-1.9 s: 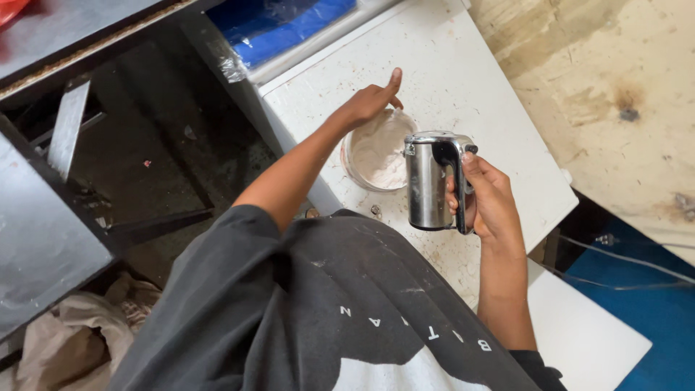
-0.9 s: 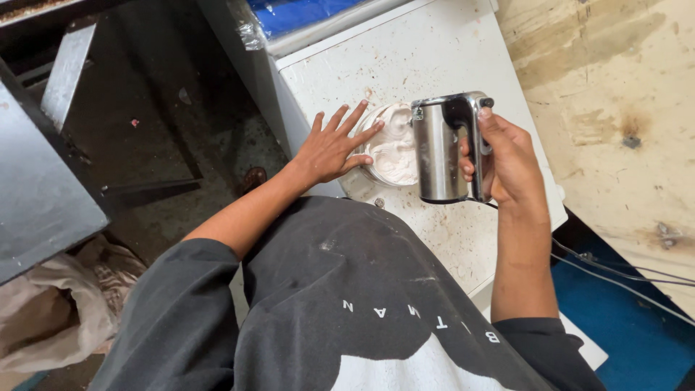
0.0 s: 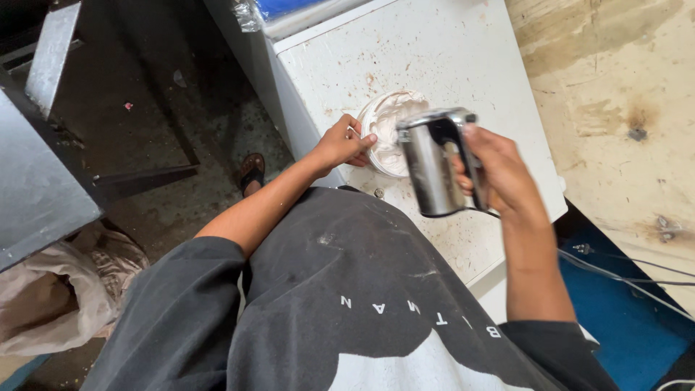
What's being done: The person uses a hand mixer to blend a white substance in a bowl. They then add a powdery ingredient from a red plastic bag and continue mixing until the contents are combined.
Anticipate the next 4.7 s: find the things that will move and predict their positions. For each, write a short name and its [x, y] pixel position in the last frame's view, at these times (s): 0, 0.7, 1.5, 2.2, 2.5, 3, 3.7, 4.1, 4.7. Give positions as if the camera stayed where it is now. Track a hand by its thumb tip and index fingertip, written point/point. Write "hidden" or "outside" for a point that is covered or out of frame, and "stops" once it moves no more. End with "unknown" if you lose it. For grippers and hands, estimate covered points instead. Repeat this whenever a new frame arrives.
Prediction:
steel electric hand mixer: [437, 162] [459, 159] [428, 165] [425, 160] [416, 157] [416, 157] [433, 150] [426, 147] [424, 153]
small white tub of cream: [391, 133] [392, 124] [386, 122] [383, 118] [377, 117] stops
left hand: [375, 136]/[360, 133] [372, 140]/[354, 124] [359, 123]/[355, 94] [362, 135]/[347, 123] [351, 114]/[342, 105] [358, 130]/[348, 110] [357, 117]/[350, 90] [353, 129]/[341, 101] [355, 130]/[342, 100]
right hand: [472, 126]/[456, 145] [499, 133]/[476, 144] [452, 134]/[437, 153] [454, 133]/[439, 150] [437, 128]/[424, 147] [438, 123]/[426, 145] [461, 120]/[445, 138] [453, 116]/[439, 135] [446, 129]/[436, 151]

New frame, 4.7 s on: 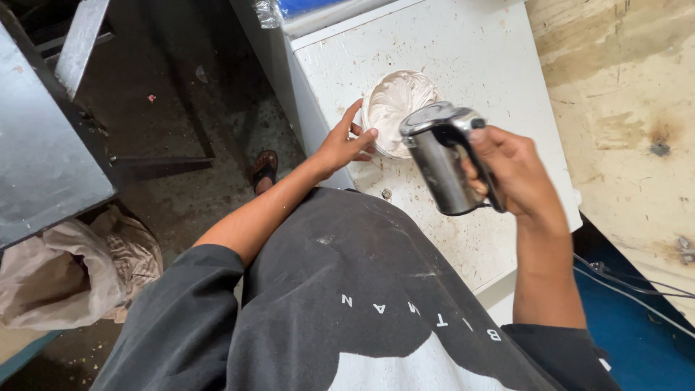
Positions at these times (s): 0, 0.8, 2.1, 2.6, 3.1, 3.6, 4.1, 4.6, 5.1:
steel electric hand mixer: [448, 157] [446, 152] [427, 148] [435, 151] [461, 149] [449, 126] [442, 118] [435, 120] [483, 147]
small white tub of cream: [399, 113] [394, 113] [392, 103] [391, 109] [395, 110] [391, 111] [391, 109] [386, 109] [403, 131]
left hand: [375, 131]/[362, 100] [368, 115]/[360, 91] [366, 117]/[358, 82] [371, 128]/[355, 92] [373, 125]/[356, 91] [373, 126]/[357, 91] [375, 124]/[358, 90] [373, 122]/[357, 89] [377, 147]/[361, 112]
right hand: [473, 134]/[461, 155] [471, 118]/[457, 139] [451, 122]/[442, 142] [455, 125]/[446, 145] [496, 110]/[476, 128] [485, 81]/[466, 106] [470, 74]/[455, 100] [465, 78]/[450, 106] [528, 108]/[503, 126]

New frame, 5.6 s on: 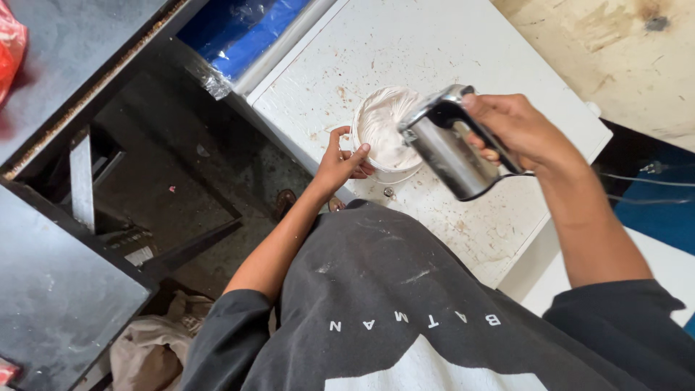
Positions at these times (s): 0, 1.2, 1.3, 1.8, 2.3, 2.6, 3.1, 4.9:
steel electric hand mixer: [451, 143] [440, 120] [457, 125] [442, 139] [440, 142] [440, 136] [451, 142] hidden
small white tub of cream: [389, 134] [380, 136] [383, 141] [373, 135] [364, 134] [370, 133] [328, 103] [328, 103]
left hand: [366, 146]/[349, 131] [356, 148]/[344, 142] [355, 148]/[343, 142] [347, 147]/[335, 144] [337, 144]/[326, 145] [342, 148]/[331, 147] [403, 180]/[393, 179] unknown
right hand: [467, 97]/[456, 124] [452, 78]/[445, 109] [471, 85]/[460, 114] [457, 110]/[443, 126] [469, 130]/[444, 109] [461, 123]/[445, 109] [458, 138]/[463, 123] outside

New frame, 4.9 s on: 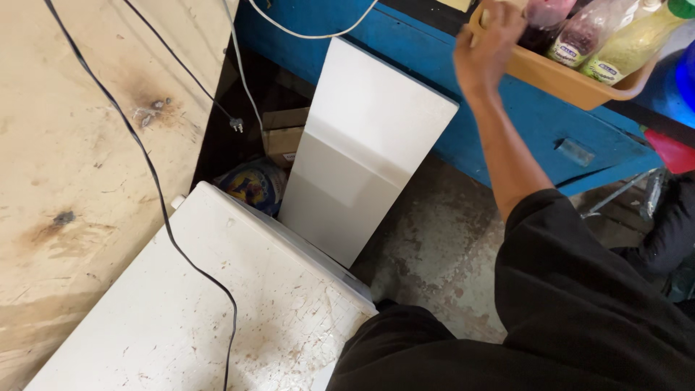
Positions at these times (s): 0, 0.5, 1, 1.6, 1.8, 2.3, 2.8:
white bottle with yellow cap: [491, 15] [491, 15] [522, 43] outside outside outside outside
right hand: [466, 29]/outside [498, 15]/outside [498, 12]/outside [255, 296]/[239, 258] outside outside outside

